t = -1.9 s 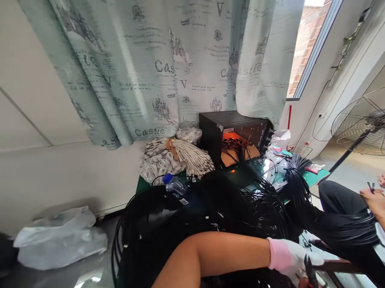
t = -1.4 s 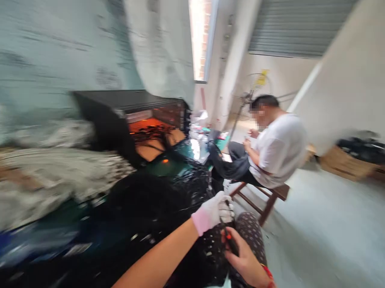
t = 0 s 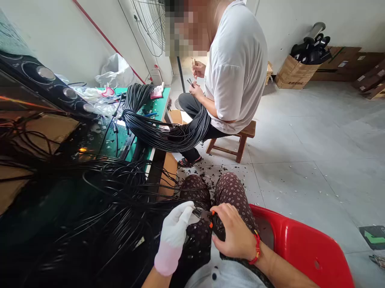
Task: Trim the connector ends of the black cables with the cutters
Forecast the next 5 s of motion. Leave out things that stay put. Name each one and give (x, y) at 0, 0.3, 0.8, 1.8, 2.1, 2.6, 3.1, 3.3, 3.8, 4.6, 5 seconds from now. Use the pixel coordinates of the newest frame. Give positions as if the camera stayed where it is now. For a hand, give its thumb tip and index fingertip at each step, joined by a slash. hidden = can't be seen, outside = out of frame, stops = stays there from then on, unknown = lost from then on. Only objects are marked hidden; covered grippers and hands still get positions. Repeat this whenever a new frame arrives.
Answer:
black and orange cutters: (212, 221) (213, 222) (213, 224) (216, 224) (215, 225) (216, 230) (218, 227) (216, 230) (216, 237) (220, 232) (225, 234)
black cable with metal connector: (196, 211) (197, 213) (197, 216) (198, 216) (199, 219) (199, 220) (197, 218) (198, 218) (199, 223) (204, 221) (205, 222)
left hand: (191, 208)/(192, 203) (192, 210)/(193, 206) (193, 211)/(194, 207) (194, 212)/(195, 208) (196, 215)/(198, 212) (195, 215)/(198, 213) (192, 212)/(195, 209) (193, 213)/(195, 211) (195, 218)/(199, 218) (202, 215)/(202, 240) (204, 217)/(205, 238)
right hand: (217, 236)/(210, 214) (218, 236)/(210, 215) (216, 233)/(210, 217) (221, 234)/(213, 220) (221, 237)/(213, 222) (220, 242)/(215, 239) (223, 241)/(214, 229) (222, 245)/(212, 229) (223, 257)/(214, 248) (227, 247)/(217, 239) (231, 255)/(220, 245)

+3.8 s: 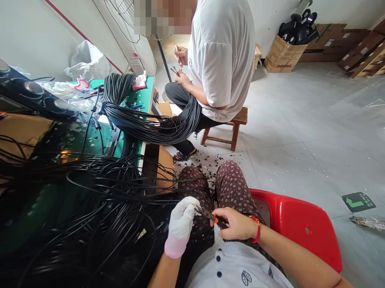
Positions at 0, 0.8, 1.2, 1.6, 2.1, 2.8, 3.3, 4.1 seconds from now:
black and orange cutters: (216, 220) (219, 215) (223, 216) (221, 215) (218, 213) (217, 214) (218, 213) (221, 206)
left hand: (193, 205)/(197, 205) (200, 202)/(202, 224) (202, 204)/(205, 222) (196, 200)/(202, 222) (195, 202)/(202, 216) (196, 207)/(199, 217) (198, 209)/(199, 219) (198, 203)/(198, 222)
right hand: (223, 236)/(214, 230) (226, 228)/(217, 222) (230, 233)/(220, 226) (224, 223)/(218, 210) (220, 220)/(218, 209) (220, 221)/(216, 208) (222, 220)/(219, 210) (224, 211)/(219, 196)

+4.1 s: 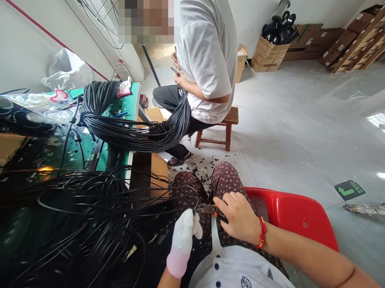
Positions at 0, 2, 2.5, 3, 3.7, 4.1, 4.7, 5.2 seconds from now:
black and orange cutters: (216, 211) (241, 248) (250, 272) (274, 223) (216, 232) (210, 231) (212, 233) (216, 232)
black cable with metal connector: (195, 210) (211, 226) hidden hidden (181, 235) (188, 232) (190, 232) (193, 228)
left hand: (192, 211)/(193, 231) (204, 235)/(199, 254) unknown
right hand: (219, 217)/(214, 201) (254, 259)/(240, 259) outside (281, 241)/(279, 241) (222, 239)/(210, 226) (217, 238)/(206, 223) (221, 240)/(207, 225) (220, 239)/(209, 233)

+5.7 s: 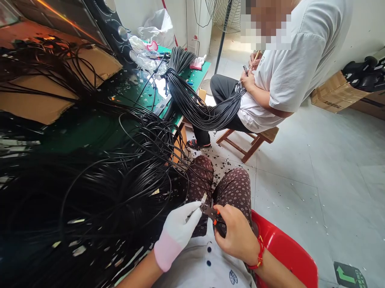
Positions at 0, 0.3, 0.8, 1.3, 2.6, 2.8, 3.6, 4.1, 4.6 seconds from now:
black and orange cutters: (217, 218) (217, 219) (219, 218) (218, 217) (217, 218) (218, 218) (216, 219) (218, 221) (227, 205)
left hand: (202, 210)/(206, 207) (202, 210)/(208, 204) (204, 207)/(205, 217) (202, 209)/(205, 203) (204, 209)/(208, 211) (203, 210)/(208, 211) (204, 208)/(202, 220) (202, 208)/(200, 219) (205, 207)/(206, 217)
right hand: (219, 228)/(213, 209) (222, 228)/(214, 211) (222, 226)/(214, 211) (220, 226)/(215, 208) (219, 225)/(214, 208) (218, 225)/(213, 210) (218, 227)/(213, 210) (218, 230)/(210, 218) (223, 211)/(220, 201)

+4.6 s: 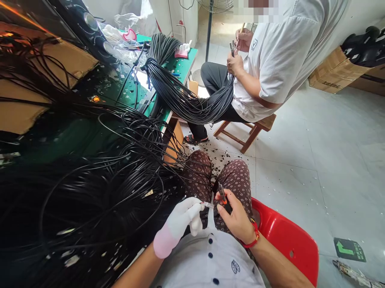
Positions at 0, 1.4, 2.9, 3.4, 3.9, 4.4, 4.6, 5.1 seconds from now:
black and orange cutters: (224, 199) (217, 206) (225, 212) (221, 212) (222, 211) (222, 212) (232, 200) (227, 195)
black cable with metal connector: (204, 204) (204, 193) (204, 199) (207, 200) (209, 199) (209, 198) (212, 201) (216, 203)
left hand: (201, 204)/(203, 213) (202, 198)/(208, 197) (201, 205)/(204, 208) (206, 203)/(206, 212) (207, 200)/(210, 207) (208, 200)/(210, 205) (210, 208)/(215, 205) (213, 214)/(218, 206)
right hand: (220, 206)/(216, 196) (217, 213)/(215, 199) (223, 218)/(215, 207) (223, 219)/(215, 206) (222, 218)/(216, 205) (222, 219)/(217, 205) (223, 204)/(223, 196) (220, 201)/(220, 195)

